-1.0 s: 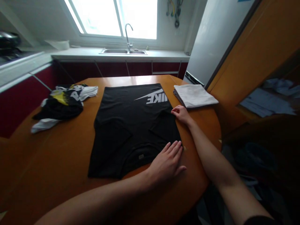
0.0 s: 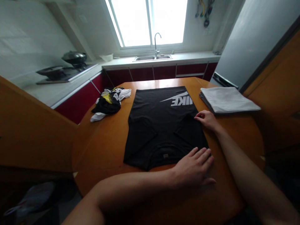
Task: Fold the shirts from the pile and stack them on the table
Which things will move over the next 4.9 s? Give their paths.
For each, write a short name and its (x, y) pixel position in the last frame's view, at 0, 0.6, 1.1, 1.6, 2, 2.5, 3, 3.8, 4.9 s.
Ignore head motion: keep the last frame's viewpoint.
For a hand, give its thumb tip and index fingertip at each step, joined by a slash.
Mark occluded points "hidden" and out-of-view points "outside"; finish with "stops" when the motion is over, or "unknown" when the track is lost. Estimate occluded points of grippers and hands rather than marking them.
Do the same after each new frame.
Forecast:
left hand: (217, 182)/(214, 158) (213, 171)/(205, 149) (215, 177)/(206, 151) (214, 174)/(208, 149) (214, 174)/(208, 151) (214, 174)/(208, 151) (192, 138)/(188, 125) (187, 138)/(183, 126) (135, 154)/(142, 147)
right hand: (194, 116)/(195, 118) (201, 107)/(200, 112) (200, 110)/(199, 114) (201, 108)/(199, 113) (209, 102)/(201, 107) (206, 103)/(195, 106) (204, 107)/(200, 107) (190, 115)/(186, 109) (202, 120)/(196, 117)

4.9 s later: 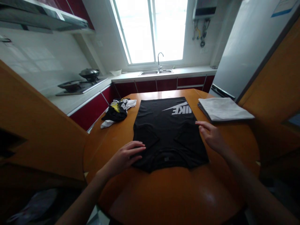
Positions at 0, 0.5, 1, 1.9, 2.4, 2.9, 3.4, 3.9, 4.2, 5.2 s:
black Nike T-shirt: (165, 130) (165, 130) (165, 131) (166, 145) (166, 143) (166, 138) (165, 133) (165, 130) (165, 129) (165, 127)
left hand: (140, 156)/(147, 150) (127, 170)/(135, 167) (128, 167)/(136, 167) (122, 186)/(126, 190) (124, 165)/(126, 167) (134, 147)/(135, 147) (134, 135)/(135, 134) (139, 129)/(139, 128) (139, 126)/(139, 126) (148, 128)/(148, 122)
right hand: (199, 127)/(194, 124) (209, 164)/(203, 158) (208, 162)/(202, 162) (218, 186)/(215, 191) (214, 162)/(214, 166) (196, 141)/(198, 145) (196, 129)/(196, 129) (189, 123)/(188, 123) (188, 120)/(188, 120) (184, 119)/(182, 115)

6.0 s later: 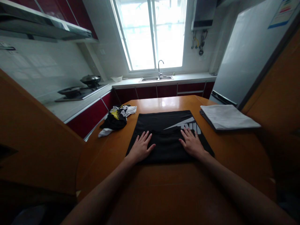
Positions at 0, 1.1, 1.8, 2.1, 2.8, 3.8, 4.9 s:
black Nike T-shirt: (167, 136) (167, 137) (167, 136) (167, 136) (167, 136) (167, 139) (170, 165)
left hand: (155, 145)/(152, 135) (139, 134)/(138, 135) (152, 146)/(150, 137) (162, 153)/(162, 141) (149, 147)/(149, 138) (125, 166)/(134, 164) (102, 205)/(112, 201)
right hand: (181, 139)/(181, 131) (194, 128)/(195, 131) (186, 141)/(186, 133) (174, 148)/(173, 137) (188, 142)/(188, 132) (214, 160)/(207, 158) (244, 196)/(239, 197)

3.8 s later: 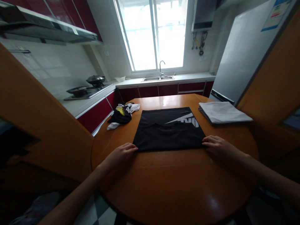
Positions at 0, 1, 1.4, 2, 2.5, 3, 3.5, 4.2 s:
black Nike T-shirt: (168, 129) (170, 147) (171, 158) (168, 143) (168, 141) (169, 143) (168, 140) (168, 140)
left hand: (131, 152)/(139, 151) (116, 176)/(123, 174) (109, 185)/(110, 191) (129, 136)/(127, 134) (139, 129)/(138, 129) (138, 130)/(137, 131) (161, 128)/(161, 123) unknown
right hand: (208, 147)/(202, 146) (229, 169)/(225, 170) (241, 178)/(235, 174) (207, 125)/(205, 125) (192, 121)/(192, 123) (191, 124)/(192, 125) (184, 124)/(182, 120) (205, 120)/(204, 115)

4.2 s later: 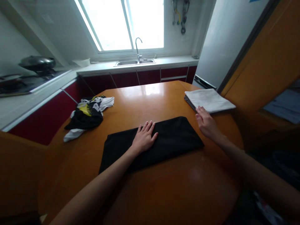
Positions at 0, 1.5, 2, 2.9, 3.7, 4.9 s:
right hand: (195, 116)/(193, 108) (175, 121)/(181, 115) (166, 129)/(167, 120) (158, 139)/(158, 127) (171, 124)/(175, 115) (172, 123)/(177, 114)

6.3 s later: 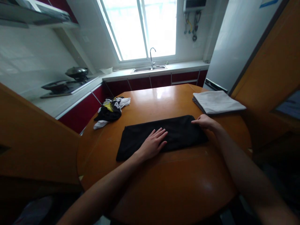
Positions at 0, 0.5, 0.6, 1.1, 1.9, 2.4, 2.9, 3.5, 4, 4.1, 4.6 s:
black Nike T-shirt: (161, 135) (161, 135) (161, 135) (159, 133) (157, 134) (144, 139) (143, 139) stops
left hand: (166, 142)/(169, 132) (161, 138)/(159, 128) (161, 137)/(159, 127) (165, 126)/(162, 120) (159, 129)/(157, 122) (131, 122)/(133, 117) (135, 133)/(136, 122) (126, 139)/(125, 128) (123, 140)/(124, 129) (123, 136)/(124, 126) (138, 135)/(136, 127)
right hand: (190, 123)/(197, 125) (190, 122)/(188, 120) (189, 120)/(187, 119) (180, 111)/(183, 109) (167, 109)/(168, 108) (133, 130)/(134, 128) (159, 135)/(156, 127) (165, 152)/(150, 145) (163, 151)/(149, 148) (162, 151)/(149, 148) (155, 131)/(153, 124)

